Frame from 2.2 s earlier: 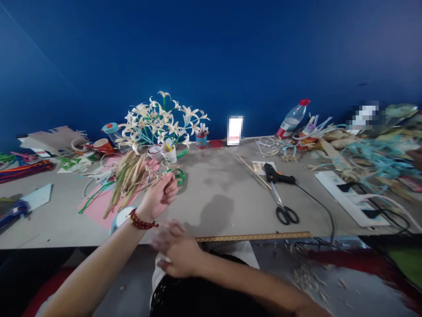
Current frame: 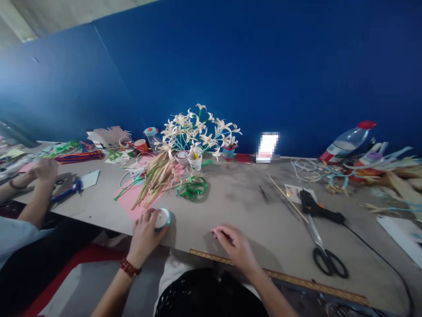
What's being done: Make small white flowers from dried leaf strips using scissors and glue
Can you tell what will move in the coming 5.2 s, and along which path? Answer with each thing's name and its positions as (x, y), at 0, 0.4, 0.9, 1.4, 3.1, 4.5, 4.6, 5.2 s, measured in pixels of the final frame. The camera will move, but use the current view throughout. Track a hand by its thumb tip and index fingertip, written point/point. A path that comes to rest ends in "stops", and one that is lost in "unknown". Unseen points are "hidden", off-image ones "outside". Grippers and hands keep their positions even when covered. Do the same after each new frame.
light blue ribbon spool: (162, 218) (205, 212) (205, 210) (205, 210) (205, 210) (205, 211) (214, 211) (191, 199)
green satin ribbon: (193, 188) (193, 188) (193, 188) (193, 188) (193, 188) hidden hidden (150, 215)
left hand: (167, 226)/(165, 213) (220, 230)/(215, 211) (167, 296)/(175, 278) (156, 278)/(156, 275) (168, 262)/(169, 259) unknown
right hand: (216, 230)/(211, 237) (227, 213)/(212, 214) (225, 236)/(213, 239) (245, 287)/(237, 285) (221, 188)/(218, 183) (202, 220)/(197, 200) (210, 223)/(205, 200) (180, 215)/(171, 199)

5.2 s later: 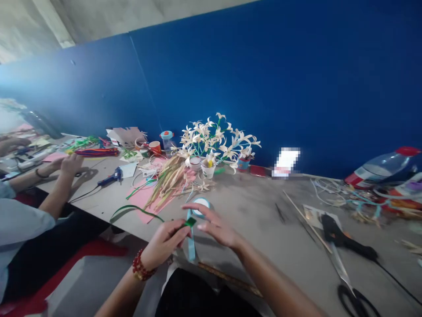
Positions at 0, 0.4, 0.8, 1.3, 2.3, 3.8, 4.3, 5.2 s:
green satin ribbon: (162, 220) (206, 216) (223, 219) stops
small white flower with blue stem: hidden hidden hidden (197, 188) hidden (234, 190) stops
small white flower with blue stem: (204, 186) (204, 186) (204, 186) (204, 186) (256, 193) stops
left hand: (190, 226)/(190, 239) (151, 228)/(147, 233) (217, 220)/(221, 223) (191, 195)/(192, 190) unknown
right hand: (194, 226)/(185, 208) (274, 210)/(273, 220) (218, 223)/(217, 220) (216, 195)/(212, 185) (263, 191)/(259, 181) (270, 251)/(263, 246) (266, 253)/(261, 248) (256, 237)/(254, 238)

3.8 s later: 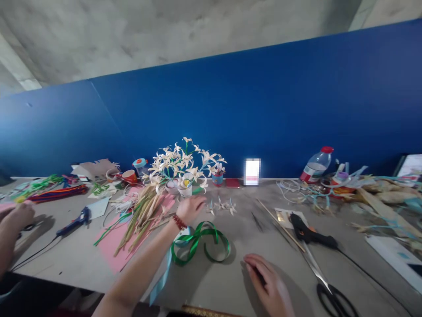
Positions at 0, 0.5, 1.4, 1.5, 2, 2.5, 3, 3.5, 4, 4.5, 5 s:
black hot glue gun: (307, 232) (307, 232) (307, 232) (307, 232) (307, 232) (307, 232) (307, 232) (307, 232) (307, 232) (305, 232) (293, 250)
white flower on thin stem: hidden hidden (229, 243) (227, 243) (222, 245) (224, 248) (231, 257) (222, 240) stops
left hand: (201, 203)/(205, 201) (164, 212)/(160, 219) (223, 252)/(223, 255) (221, 251)/(223, 251) (223, 255)/(222, 257) (224, 258)/(223, 260) (228, 261)/(230, 269) (225, 253)/(222, 255) stops
right hand: (249, 267)/(244, 263) (247, 270)/(243, 266) (229, 256)/(228, 257) (228, 257)/(227, 259) (224, 262)/(222, 264) (225, 266)/(222, 268) (229, 270)/(227, 273) (237, 285)/(234, 289) (328, 242)/(315, 227) (319, 244)/(306, 230) unknown

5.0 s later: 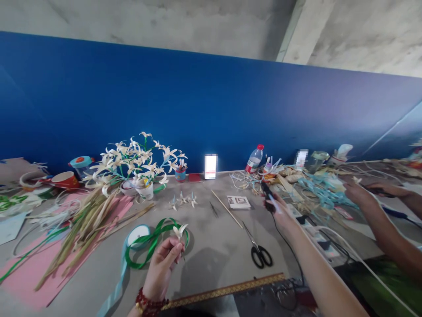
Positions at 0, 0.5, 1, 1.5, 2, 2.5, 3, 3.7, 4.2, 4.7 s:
black hot glue gun: (237, 225) (223, 250) (215, 253) (214, 252) (215, 252) (232, 241) (234, 237) (247, 211) stops
black-handled scissors: (257, 249) (257, 249) (257, 249) (257, 249) (257, 249) (257, 249) (257, 249) (257, 249) (256, 247) (240, 247)
white flower on thin stem: (180, 232) (189, 225) (188, 228) (187, 229) (187, 229) (188, 228) (188, 228) (184, 234) (179, 233) (177, 232)
left hand: (181, 244)/(179, 247) (193, 239)/(191, 242) (192, 242)/(189, 246) (191, 242)/(188, 246) (191, 242)/(188, 246) (192, 242)/(189, 245) (191, 242)/(188, 245) (186, 246)/(185, 252) (180, 248)/(180, 250) (180, 246)/(179, 249)

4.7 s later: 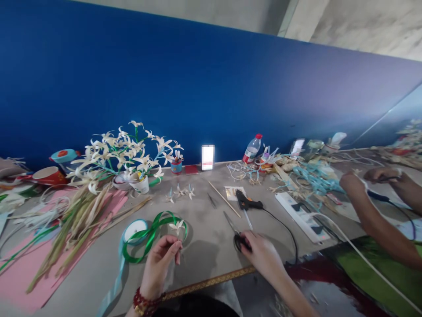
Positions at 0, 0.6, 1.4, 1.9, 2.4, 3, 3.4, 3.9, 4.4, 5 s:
black-handled scissors: (239, 236) (221, 211) stops
white flower on thin stem: (177, 227) (169, 239) (194, 209) (171, 183) (170, 185) hidden hidden hidden hidden hidden
thin dried leaf strip: hidden hidden hidden hidden hidden hidden hidden (135, 218) (174, 238) (183, 234)
left hand: (180, 241)/(179, 243) (173, 249)/(172, 254) (194, 219)/(192, 225) (165, 187)/(166, 188) unknown
right hand: (246, 245)/(242, 241) (221, 220)/(218, 219) (200, 241)/(192, 226) (200, 236)/(194, 231) (199, 232)/(196, 229) (196, 237)/(195, 233) (197, 237)/(195, 233) (185, 237)/(182, 229) (184, 221)/(179, 225) (199, 216)/(196, 221)

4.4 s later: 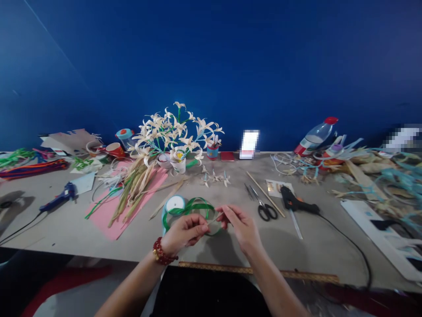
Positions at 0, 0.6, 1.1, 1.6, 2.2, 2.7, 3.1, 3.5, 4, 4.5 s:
thin dried leaf strip: (212, 220) (221, 218) (209, 220) (217, 237) (221, 236) (212, 227) (194, 215) (217, 224) (220, 226) (220, 230)
left hand: (209, 225)/(205, 231) (199, 220)/(200, 231) (204, 221)/(205, 229) (210, 232)/(208, 243) (212, 228)/(214, 233) (205, 216)/(197, 239) (188, 208)/(182, 228) (208, 216)/(202, 233) (207, 224)/(216, 224) (214, 224)/(218, 226)
right hand: (224, 207)/(217, 209) (241, 205)/(235, 210) (255, 224)/(247, 218) (226, 239)/(229, 248) (229, 236)/(231, 247) (243, 238)/(245, 246) (295, 227)/(288, 226) (229, 229)/(226, 232) (233, 227)/(231, 243) (227, 233)/(223, 239)

